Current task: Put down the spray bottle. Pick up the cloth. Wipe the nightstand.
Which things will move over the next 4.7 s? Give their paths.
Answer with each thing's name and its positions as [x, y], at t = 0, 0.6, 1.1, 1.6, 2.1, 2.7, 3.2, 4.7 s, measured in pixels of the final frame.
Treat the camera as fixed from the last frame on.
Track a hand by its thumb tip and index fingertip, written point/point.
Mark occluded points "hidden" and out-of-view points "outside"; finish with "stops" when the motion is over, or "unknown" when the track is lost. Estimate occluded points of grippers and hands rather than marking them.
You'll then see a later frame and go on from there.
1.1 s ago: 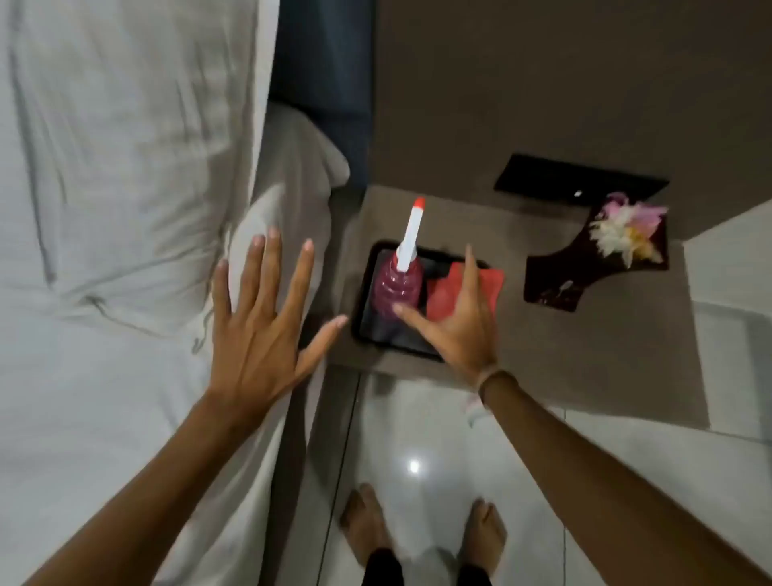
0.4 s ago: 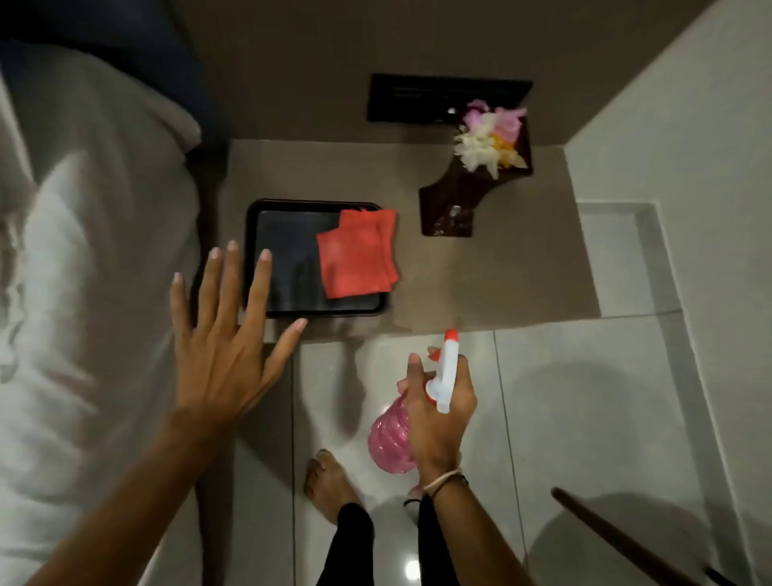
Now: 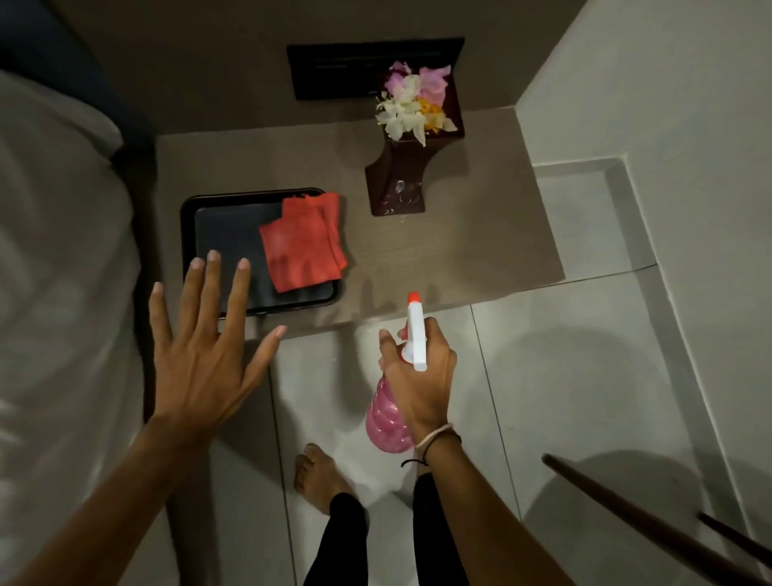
pink spray bottle: [396, 401] [241, 262] [194, 231] [234, 241] stops
red cloth: [304, 244] [304, 244] [304, 244] [304, 244] [313, 241] [372, 264] [429, 266] [430, 170]
left hand: [275, 327]/[233, 262] [190, 305]/[126, 246] [160, 309]/[95, 259] [284, 285]/[271, 277] [296, 243]/[285, 243] [350, 243]/[346, 238] [420, 238]/[396, 224] [461, 102]/[461, 65]
right hand: [381, 331]/[400, 334] [203, 203]/[238, 182] [131, 202]/[162, 152] [325, 254]/[345, 236] [337, 241]/[339, 238] [390, 251]/[380, 242] [438, 258]/[421, 248] [399, 183]/[437, 161]

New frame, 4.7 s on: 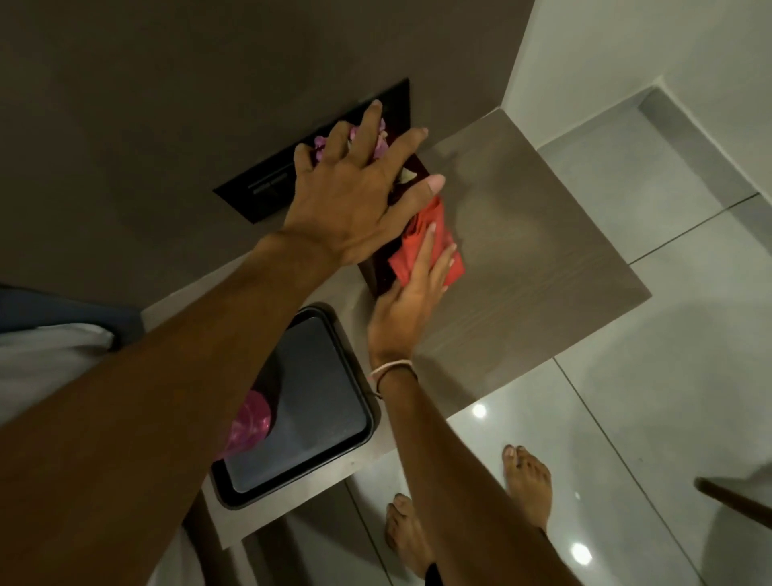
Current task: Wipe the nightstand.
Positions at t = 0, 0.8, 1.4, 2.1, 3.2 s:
red cloth: [426, 248] [489, 306] [437, 293] [483, 269] [426, 415]
left hand: [430, 181]/[414, 126] [434, 186]/[415, 132] [431, 183]/[412, 130] [437, 192]/[414, 139] [323, 325]/[334, 326]
right hand: [396, 275]/[431, 232] [476, 327]/[503, 285] [394, 321]/[436, 276] [450, 312]/[482, 263] [460, 395]/[432, 384]

